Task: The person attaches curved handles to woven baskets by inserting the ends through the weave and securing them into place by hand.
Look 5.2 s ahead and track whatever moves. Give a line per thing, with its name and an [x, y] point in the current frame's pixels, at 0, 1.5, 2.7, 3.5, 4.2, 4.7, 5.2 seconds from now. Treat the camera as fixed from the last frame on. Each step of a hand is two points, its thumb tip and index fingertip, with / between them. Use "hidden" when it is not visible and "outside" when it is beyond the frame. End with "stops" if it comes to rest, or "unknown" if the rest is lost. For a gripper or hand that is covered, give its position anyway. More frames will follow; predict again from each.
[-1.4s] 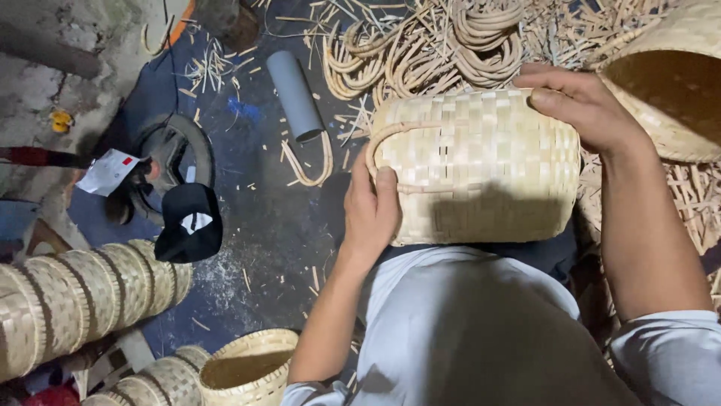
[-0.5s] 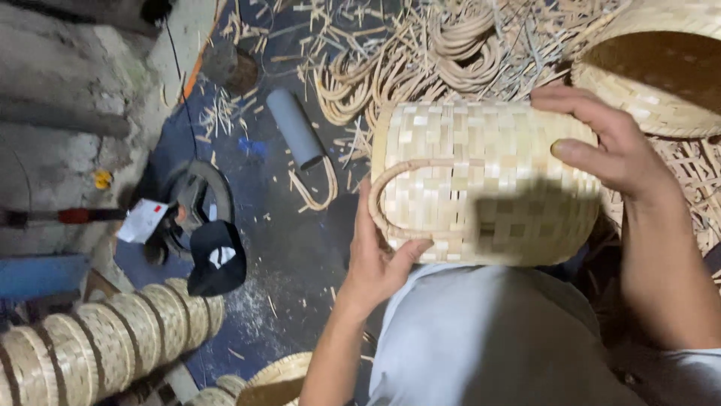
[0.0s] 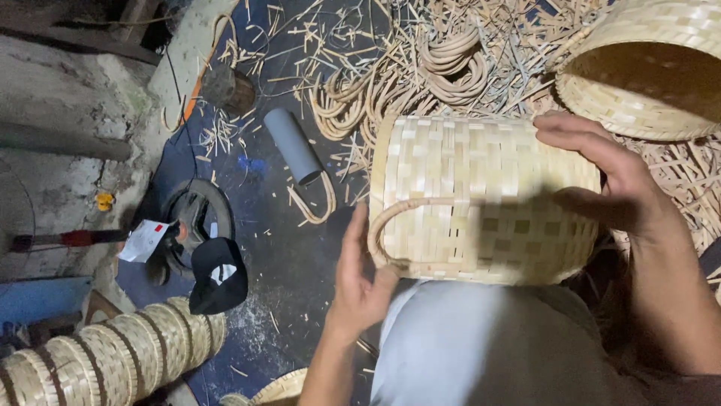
woven basket with handles: [484, 200] [490, 218] [473, 212] [467, 225] [504, 177] outside outside
left hand: [401, 265]/[363, 206] [379, 243]/[407, 225] [386, 211]/[382, 219] [372, 219]/[396, 216] [504, 281]/[519, 249] [456, 264]/[435, 226] [390, 238]/[368, 228]
right hand: [552, 196]/[540, 138] [573, 191]/[554, 139] [564, 179]/[546, 137] [552, 193]/[534, 148] [595, 209]/[606, 142] outside outside

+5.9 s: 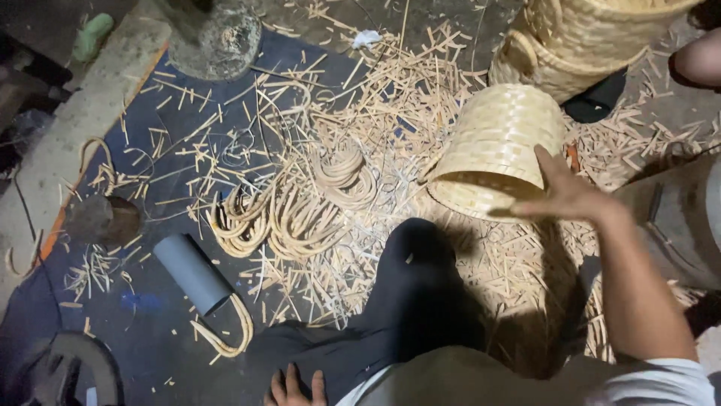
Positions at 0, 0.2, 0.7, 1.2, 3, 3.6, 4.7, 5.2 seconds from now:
woven basket with handles: [496, 152] [501, 154] [634, 70] outside hidden hidden hidden hidden
left hand: [320, 371]/[290, 365] [323, 370]/[292, 362] [323, 357]/[295, 350] [317, 376]/[287, 372] outside outside outside outside
right hand: [519, 199]/[543, 144] [546, 185]/[560, 155] [664, 151]/[669, 125] outside [418, 251]/[415, 242] outside/[276, 368] [267, 360]/[268, 358] [276, 345]/[277, 339]

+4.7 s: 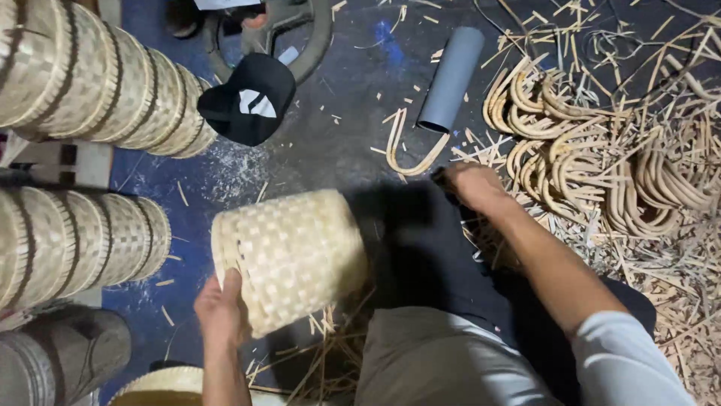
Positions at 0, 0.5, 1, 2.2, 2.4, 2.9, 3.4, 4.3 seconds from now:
woven basket without handles: [290, 259] [298, 262] [298, 240] [445, 230] [446, 225] [458, 253] [465, 267] [526, 343]
curved rattan handle: [408, 165] [408, 165] [470, 180] [567, 241] [566, 235] [570, 299] [564, 323] outside
left hand: [234, 271]/[239, 272] [255, 258]/[257, 256] [256, 230]/[257, 231] [331, 201]/[341, 173] [348, 197]/[352, 174] [356, 208]/[350, 164] [415, 173]/[402, 172] [559, 301]/[540, 265]
right hand: [450, 179]/[445, 177] [433, 171]/[435, 169] [469, 213]/[468, 207] [526, 259]/[542, 248] [508, 281]/[551, 209] [504, 335]/[554, 319] [499, 359]/[521, 344] [682, 329]/[673, 321]

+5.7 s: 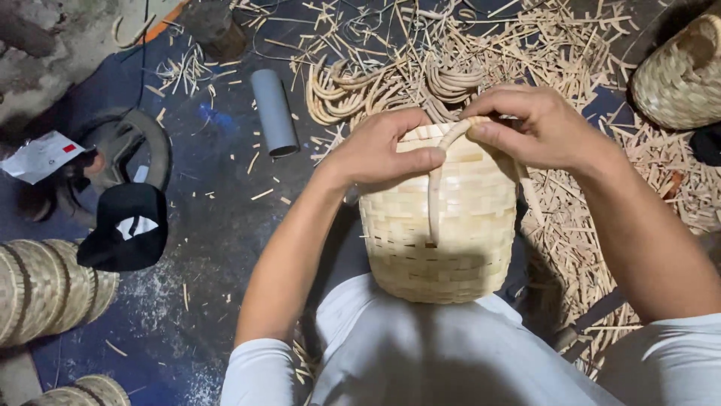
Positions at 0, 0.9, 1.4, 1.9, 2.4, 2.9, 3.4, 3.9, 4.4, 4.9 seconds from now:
woven basket without handles: [439, 212] [469, 206] [468, 206] [473, 192] [461, 193] [467, 187] [464, 186] [447, 195] [423, 161] [440, 183]
curved rattan handle: [471, 126] [472, 122] [484, 108] [491, 87] [482, 97] [488, 97] [487, 97] [470, 96] [534, 142] [519, 158]
left hand: [438, 158]/[431, 140] [455, 182]/[436, 127] [459, 178]/[438, 121] [445, 208]/[422, 107] [446, 228]/[427, 131] [466, 256]/[456, 214] [463, 254]/[443, 214] [434, 220]/[414, 180] [348, 193]/[346, 190] [341, 177]/[388, 150]
right hand: [475, 131]/[467, 118] [470, 126]/[457, 114] [484, 110]/[475, 97] [500, 77]/[488, 91] [489, 91]/[486, 107] [499, 93]/[496, 109] [501, 95]/[496, 108] [479, 94]/[476, 106] [545, 131]/[525, 141] [509, 190]/[503, 148]

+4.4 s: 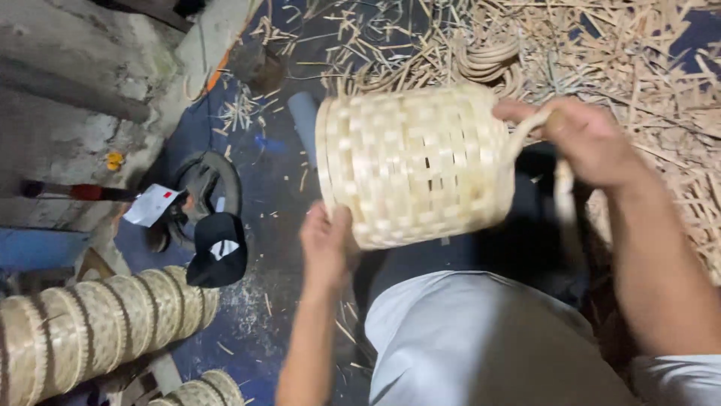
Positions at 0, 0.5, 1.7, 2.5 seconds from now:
woven basket without handles: [415, 167] [439, 185] [428, 189] [433, 185]
curved rattan handle: [541, 124] [532, 142] [472, 178] [523, 247]
left hand: [348, 209]/[349, 205] [332, 199]/[386, 156] [342, 197]/[389, 162] [345, 207]/[393, 173]
right hand: [550, 110]/[531, 124] [520, 183]/[514, 130] [463, 205]/[494, 172] [486, 233]/[459, 217]

